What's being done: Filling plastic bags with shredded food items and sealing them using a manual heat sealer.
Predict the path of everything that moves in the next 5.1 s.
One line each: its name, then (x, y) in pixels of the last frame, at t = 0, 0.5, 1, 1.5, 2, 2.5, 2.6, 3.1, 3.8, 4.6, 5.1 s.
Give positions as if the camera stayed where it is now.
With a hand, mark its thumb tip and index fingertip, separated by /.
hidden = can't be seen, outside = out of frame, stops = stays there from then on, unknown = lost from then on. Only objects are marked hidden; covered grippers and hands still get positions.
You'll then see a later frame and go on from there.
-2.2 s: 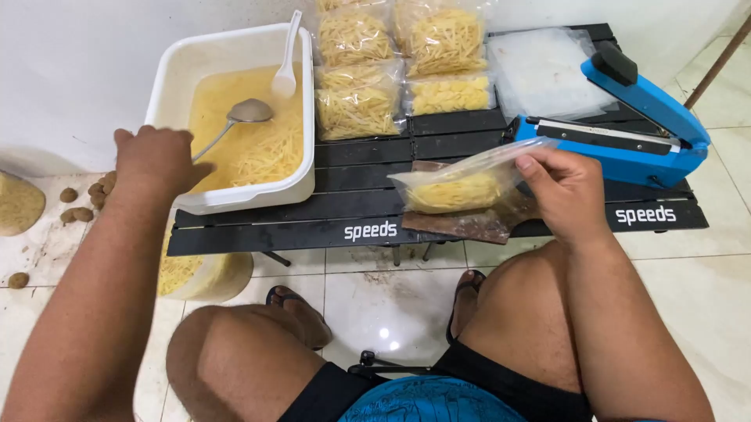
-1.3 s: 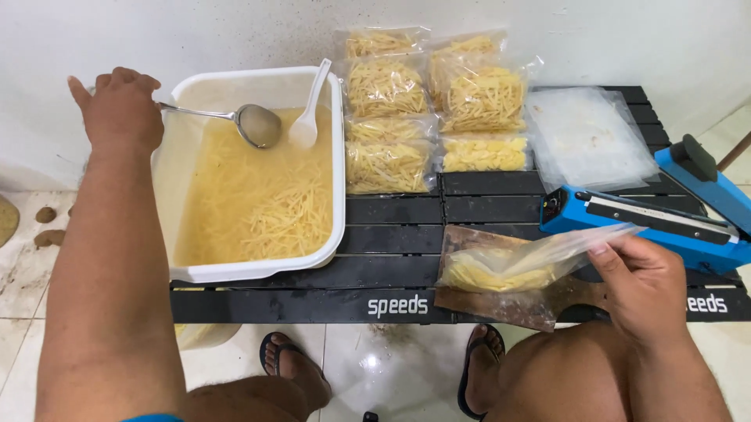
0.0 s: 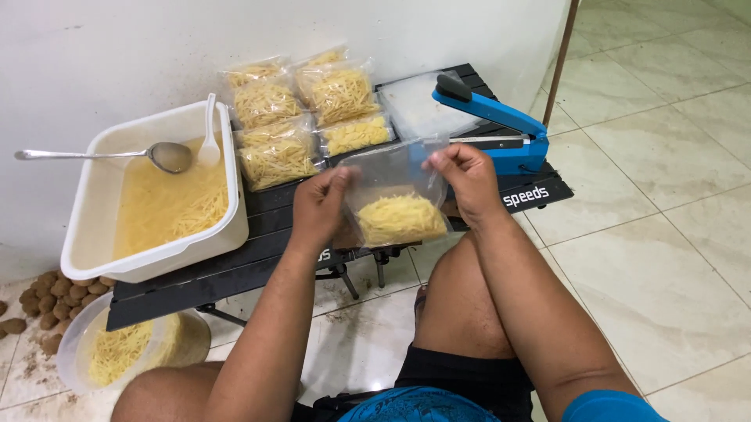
clear plastic bag of yellow shreds: (395, 205) (397, 187) (415, 199) (419, 191) (419, 185) (432, 192) (439, 198) (443, 197) (443, 190) (438, 194) (469, 180)
left hand: (347, 167)/(360, 176) (360, 178)/(349, 154) (380, 164)/(394, 166) (374, 168)/(387, 171) (399, 139)/(391, 117) (428, 167)/(432, 152) (433, 180)/(429, 167) (404, 169)/(399, 134) (403, 171)/(405, 168) (389, 166)/(391, 170) (423, 156)/(419, 164)
right hand: (429, 156)/(430, 162) (447, 142)/(442, 151) (452, 153)/(451, 152) (458, 146)/(452, 154) (453, 143)/(452, 139) (454, 140)/(456, 145) (450, 139)/(453, 142) (478, 137)/(471, 135) (471, 190)/(469, 176) (465, 152)/(460, 164) (511, 140)/(499, 147)

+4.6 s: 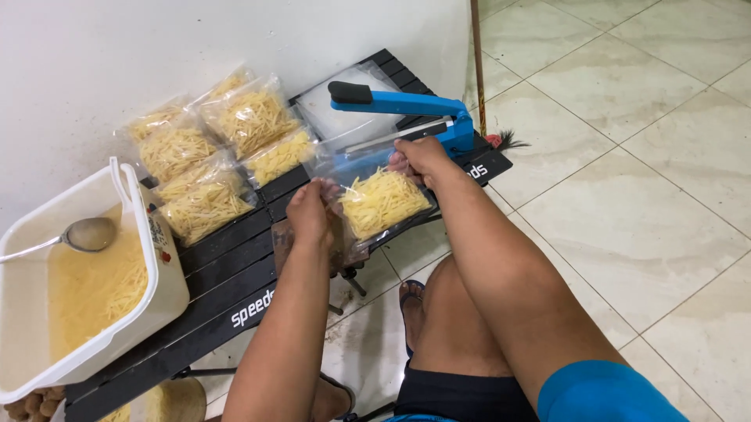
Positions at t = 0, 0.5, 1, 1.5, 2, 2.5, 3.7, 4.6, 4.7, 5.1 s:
clear plastic bag of yellow shreds: (379, 195) (406, 172) (399, 170) (401, 174) (405, 174) (406, 174) (407, 173) (394, 188) stops
wooden cutting board: (336, 240) (336, 240) (336, 240) (328, 239) stops
left hand: (319, 180)/(322, 184) (351, 160)/(351, 168) (343, 170)/(351, 171) (367, 251)/(359, 228) (357, 248)/(348, 226) (388, 164)/(378, 141) (342, 135)/(359, 134) (330, 143)/(351, 150) (329, 144)/(350, 151) (328, 144)/(345, 161)
right hand: (397, 143)/(396, 156) (436, 120)/(428, 129) (435, 126)/(431, 132) (441, 142)/(441, 150) (446, 130)/(441, 131) (425, 137)/(412, 127) (482, 95)/(459, 80) (356, 144)/(338, 125) (356, 149)/(340, 131) (363, 153)/(344, 139)

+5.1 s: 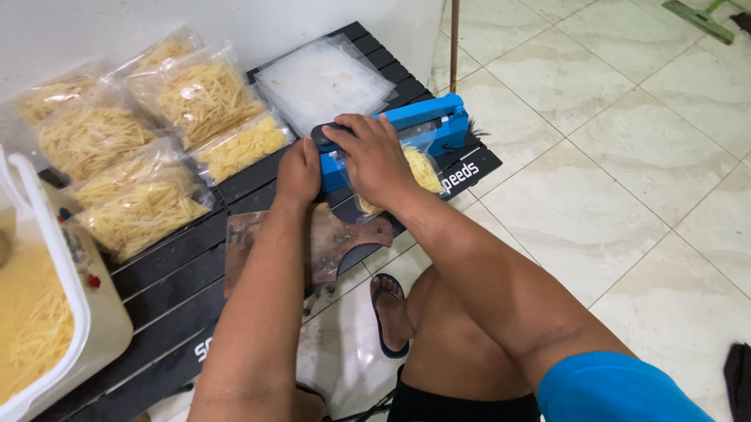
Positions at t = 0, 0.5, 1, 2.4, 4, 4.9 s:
left hand: (303, 136)/(320, 155) (181, 390)/(180, 359) outside outside (281, 399)/(266, 416) unknown
right hand: (349, 150)/(326, 132) (363, 146)/(334, 130) (365, 136)/(345, 127) (355, 151)/(341, 126) stops

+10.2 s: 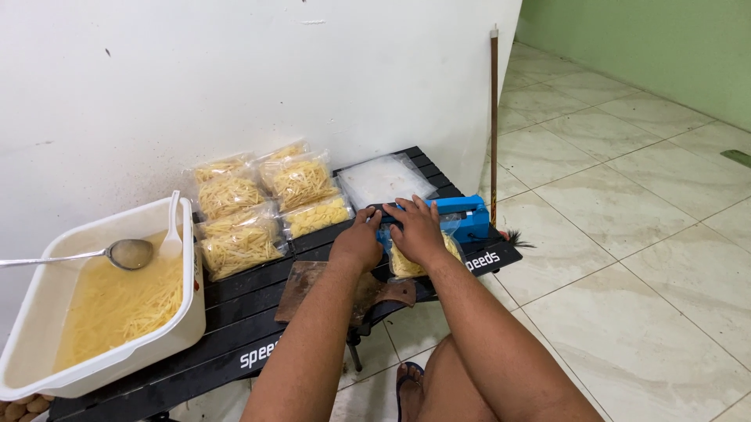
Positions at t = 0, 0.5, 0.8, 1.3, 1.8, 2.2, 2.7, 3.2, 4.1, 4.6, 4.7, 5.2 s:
blue heat sealer: (435, 217) (437, 217) (437, 216) (436, 217) (437, 215) (437, 217) (438, 217) (438, 217) (437, 216) (418, 208) (415, 206) (401, 203)
left hand: (374, 243)/(376, 215) (373, 244)/(377, 216) (374, 244)/(376, 217) (377, 245)/(377, 218) (377, 244)/(377, 215) (378, 245)/(377, 216) (377, 246)/(377, 216) (376, 247)/(377, 217) (374, 237)/(378, 216) (361, 240)/(357, 218) (359, 253)/(353, 231) (353, 267)/(345, 253)
right hand: (393, 225)/(384, 206) (393, 227)/(384, 207) (392, 228)/(384, 207) (394, 229)/(384, 208) (396, 226)/(385, 205) (395, 228)/(385, 207) (395, 227)/(384, 206) (395, 229)/(384, 207) (398, 223)/(384, 207) (410, 209)/(399, 179) (417, 205)/(407, 173) (413, 200)/(411, 171)

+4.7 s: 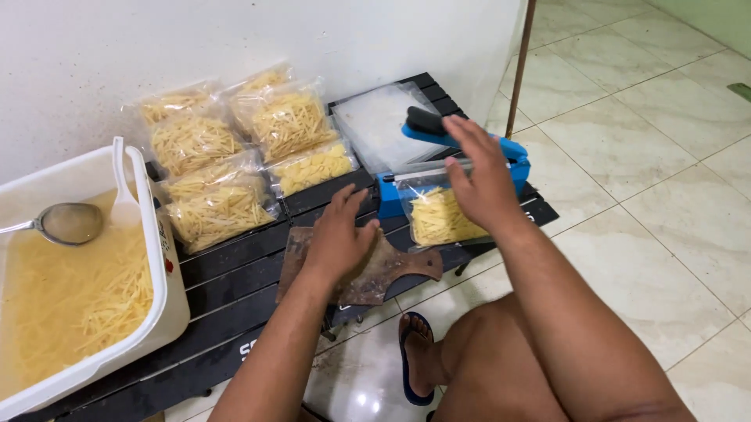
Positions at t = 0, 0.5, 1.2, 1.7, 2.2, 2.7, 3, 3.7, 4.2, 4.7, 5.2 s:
blue heat sealer: (452, 164) (436, 162) (451, 168) (462, 169) (466, 167) (447, 171) (457, 169) (454, 171) (452, 171) (455, 170) (463, 171)
left hand: (376, 222)/(365, 192) (365, 235)/(352, 216) (357, 233)/(349, 210) (389, 197)/(385, 157) (420, 177)/(410, 157) (423, 174)/(410, 161) (424, 175)/(412, 159) (425, 178)/(407, 163) (422, 177)/(402, 167) stops
right hand: (453, 162)/(443, 120) (453, 158)/(451, 118) (433, 177)/(422, 143) (425, 181)/(412, 159) (427, 178)/(415, 160) (484, 142)/(497, 129) (508, 138)/(514, 146) (500, 142)/(511, 157) (497, 145)/(512, 147) (492, 192)/(500, 147) (424, 182)/(421, 159)

